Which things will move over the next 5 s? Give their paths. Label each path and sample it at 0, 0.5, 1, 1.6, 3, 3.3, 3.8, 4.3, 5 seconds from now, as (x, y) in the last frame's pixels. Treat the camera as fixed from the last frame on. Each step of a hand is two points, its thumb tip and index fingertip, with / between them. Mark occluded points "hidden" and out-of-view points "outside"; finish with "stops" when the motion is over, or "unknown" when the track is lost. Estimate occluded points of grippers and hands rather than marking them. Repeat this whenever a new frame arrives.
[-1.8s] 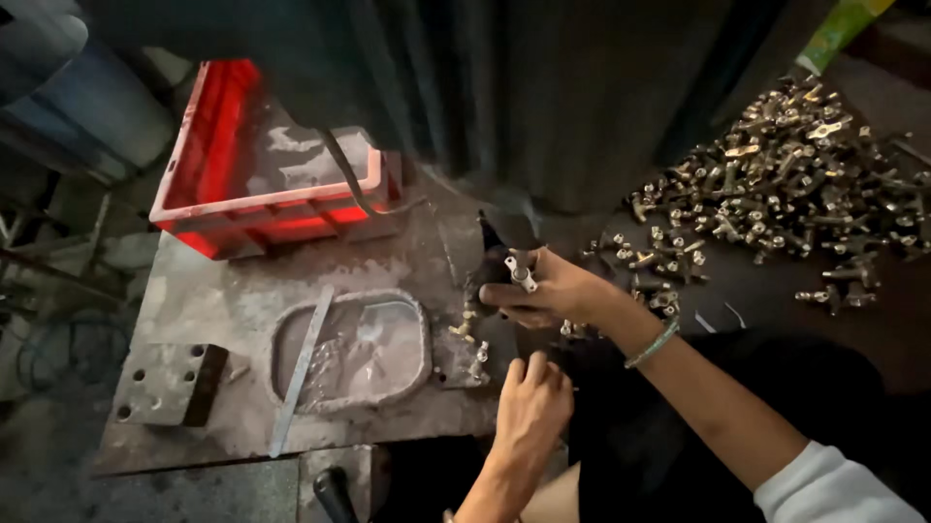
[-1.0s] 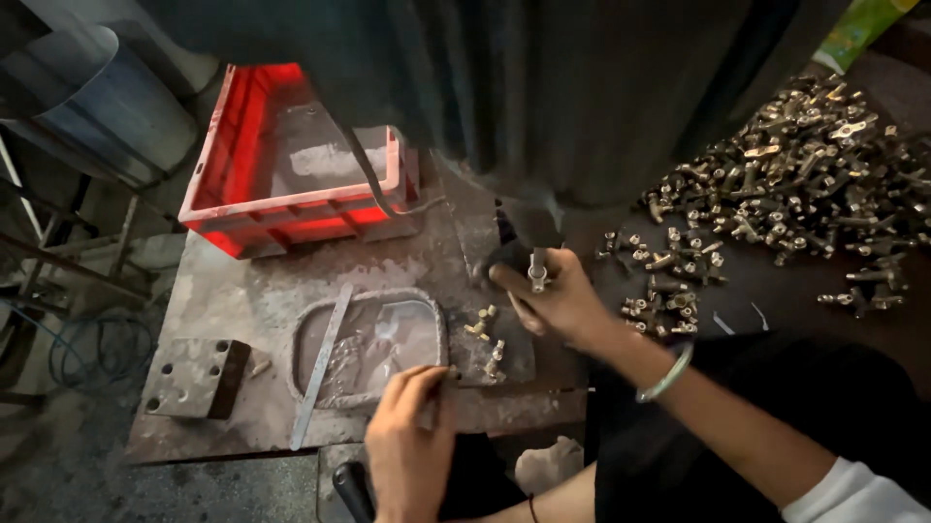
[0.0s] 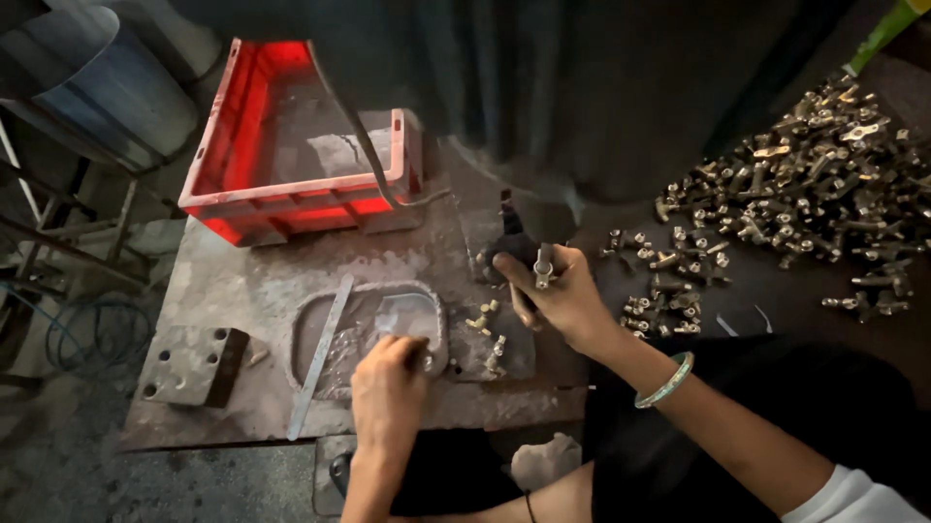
small tapered valve plug: (428, 359) hidden hidden (427, 332) (488, 373) (492, 372) hidden hidden hidden
left hand: (416, 359)/(422, 340) (407, 333)/(409, 322) (416, 346)/(420, 330) (416, 348)/(415, 338) (489, 389)/(477, 380) (491, 387)/(481, 378) (498, 376)/(489, 363) (498, 375)/(480, 357) (500, 377)/(476, 357)
right hand: (499, 262)/(529, 298) (500, 262)/(525, 294) (501, 263)/(522, 289) (500, 263)/(528, 295) (501, 263)/(504, 276) (501, 264)/(509, 282) stops

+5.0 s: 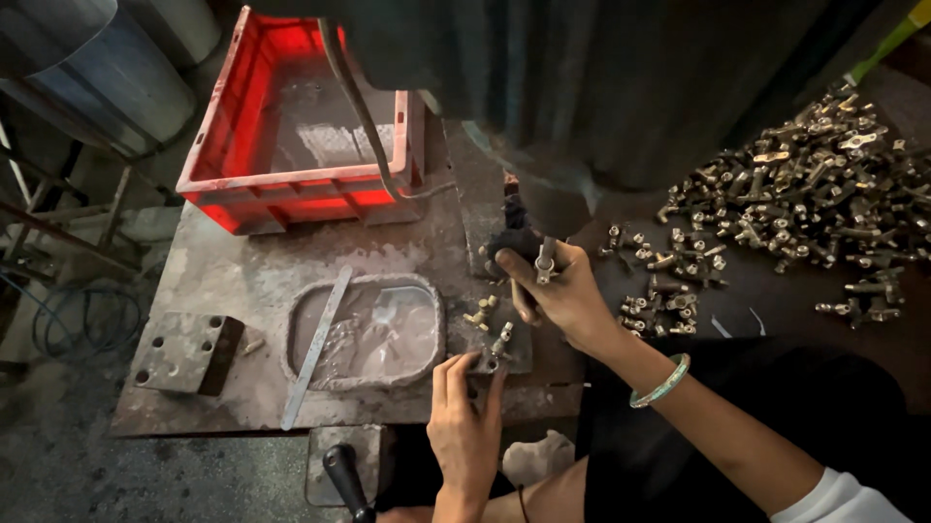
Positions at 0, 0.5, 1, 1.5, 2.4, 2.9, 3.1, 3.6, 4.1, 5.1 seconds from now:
left hand: (497, 373)/(473, 352) (498, 374)/(472, 346) (509, 367)/(499, 333) (497, 332)/(488, 296) (489, 331)/(488, 297) stops

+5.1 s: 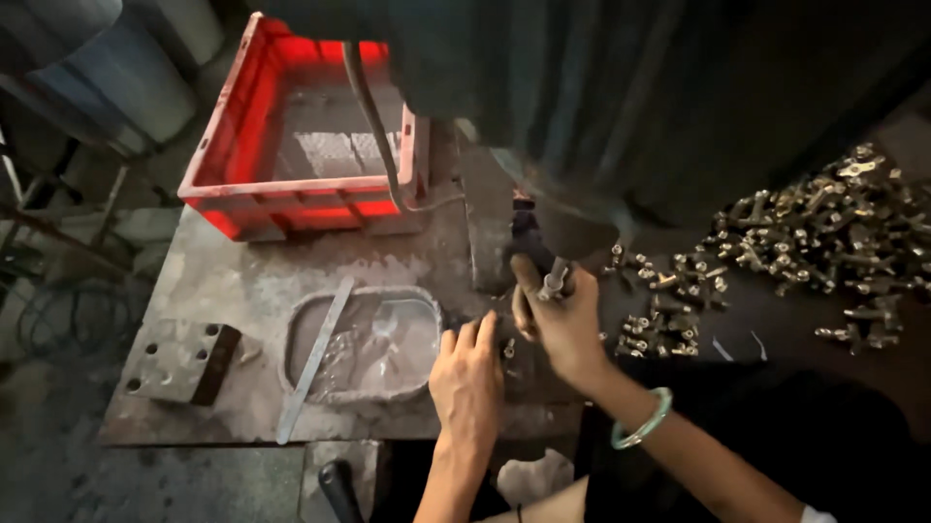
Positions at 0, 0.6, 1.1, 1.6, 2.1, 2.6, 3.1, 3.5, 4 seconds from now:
brass valve body: (553, 282) (553, 285) (556, 289) (556, 289) (553, 288) (545, 318) (481, 330) stops
brass valve body: hidden hidden (489, 353) (488, 423) (500, 325) (482, 333) (346, 192) hidden hidden
brass valve body: (509, 353) (509, 353) (509, 353) (509, 353) (509, 353) (509, 353) (511, 369) (552, 303) (542, 300)
left hand: (490, 354)/(489, 313) (494, 350)/(491, 315) (495, 374)/(475, 348) (486, 432)/(467, 397) (493, 360)/(454, 306) (488, 352)/(486, 315) (385, 324)/(365, 275) (551, 329)/(541, 296) (630, 384)/(630, 363)
right hand: (516, 267)/(526, 293) (511, 271)/(513, 297) (514, 274)/(523, 302) (515, 272)/(521, 305) (509, 285)/(509, 281) (532, 321)/(523, 298) (543, 384)/(526, 371) (560, 332)/(549, 309) (553, 308)/(540, 305)

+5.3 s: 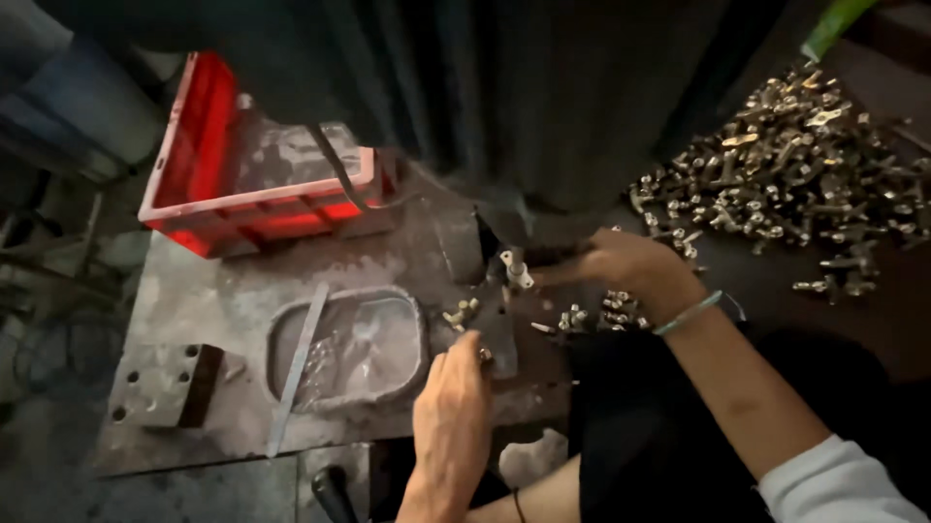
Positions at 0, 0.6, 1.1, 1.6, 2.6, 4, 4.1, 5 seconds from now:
brass valve body: (484, 354) (484, 339) (460, 361) stops
left hand: (480, 378)/(487, 331) (502, 390)/(513, 345) (409, 352)/(407, 341) (431, 390)/(430, 374) (460, 330)/(461, 297) (463, 339)/(464, 313) (476, 346)/(464, 326) (451, 318)/(412, 278)
right hand: (537, 283)/(521, 272) (541, 288)/(525, 276) (537, 289)/(516, 287) (538, 294)/(521, 289) (524, 290)/(518, 276) (526, 288)/(512, 288) (526, 289)/(514, 286) (535, 309)/(526, 286)

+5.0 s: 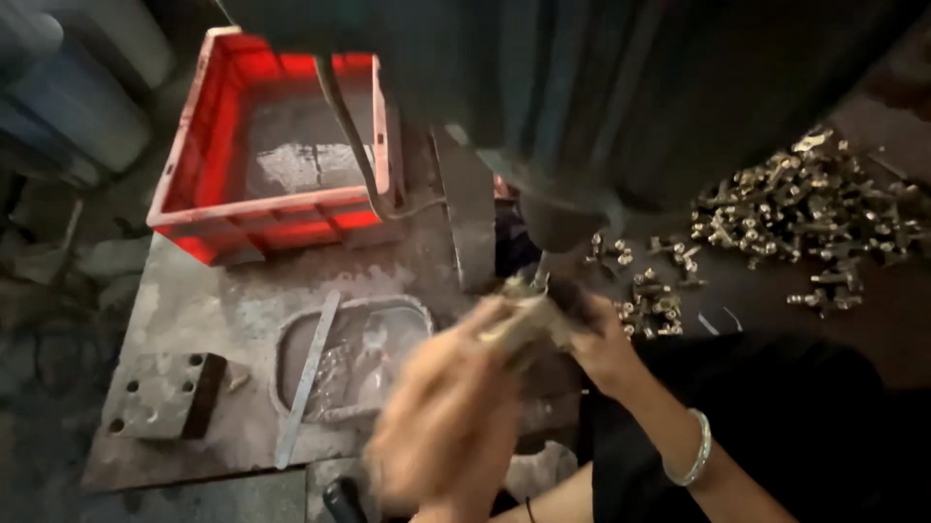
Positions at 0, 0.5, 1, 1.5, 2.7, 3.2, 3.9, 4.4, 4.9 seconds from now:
brass valve body: (527, 320) (537, 404) hidden hidden hidden hidden hidden hidden hidden
brass valve body: (540, 282) (479, 322) stops
brass valve body: (515, 369) (515, 369) (521, 334) (559, 269) (552, 276) (555, 272) (550, 276) stops
small tapered valve plug: hidden hidden hidden hidden hidden hidden (434, 348) (483, 379) hidden
left hand: (497, 327)/(465, 286) (516, 401)/(517, 379) (527, 360)/(511, 319) (503, 322)/(505, 301) (512, 388)/(523, 348) (553, 332)/(552, 316) (420, 356)/(424, 344) (478, 400)/(471, 386) (482, 387)/(466, 365)
right hand: (551, 320)/(542, 298) (578, 441)/(554, 423) (555, 357)/(538, 333) (554, 302)/(552, 308) (554, 306)/(542, 288) (539, 309)/(525, 294) (551, 294)/(536, 287) stops

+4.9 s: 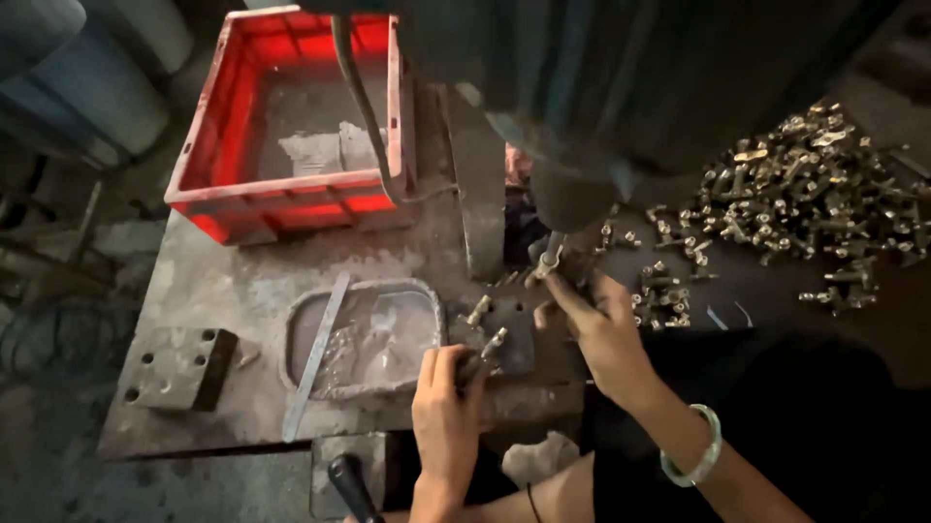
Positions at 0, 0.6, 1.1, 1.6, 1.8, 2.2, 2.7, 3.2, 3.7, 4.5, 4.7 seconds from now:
brass valve body: (477, 311) (477, 313) (516, 282) (510, 354) hidden hidden hidden hidden hidden hidden hidden
brass valve body: (547, 260) (545, 265) (550, 263) (474, 314) stops
brass valve body: (493, 344) (493, 344) (493, 344) (493, 344) (493, 344) (512, 319) (547, 278) (552, 266) (549, 262) (555, 258) (559, 259)
brass valve body: hidden hidden hidden hidden hidden hidden hidden hidden (558, 319) (587, 353) (574, 414)
left hand: (479, 373)/(464, 350) (477, 328)/(468, 308) (499, 293)/(452, 239) (512, 363)/(505, 343) (460, 400)/(464, 385) (523, 337)/(509, 306) (541, 300)/(509, 264) (526, 299)/(503, 261) (575, 330)/(566, 326) (578, 353)/(565, 321) (560, 406)/(562, 397)
right hand: (553, 276)/(539, 270) (548, 278)/(530, 266) (560, 288)/(549, 280) (550, 382)/(548, 374) (578, 438)/(552, 416) (532, 341)/(523, 317) (556, 307)/(546, 298) (566, 273)/(557, 263) (562, 283)/(544, 272) (537, 285)/(543, 276) (524, 284)/(557, 291)

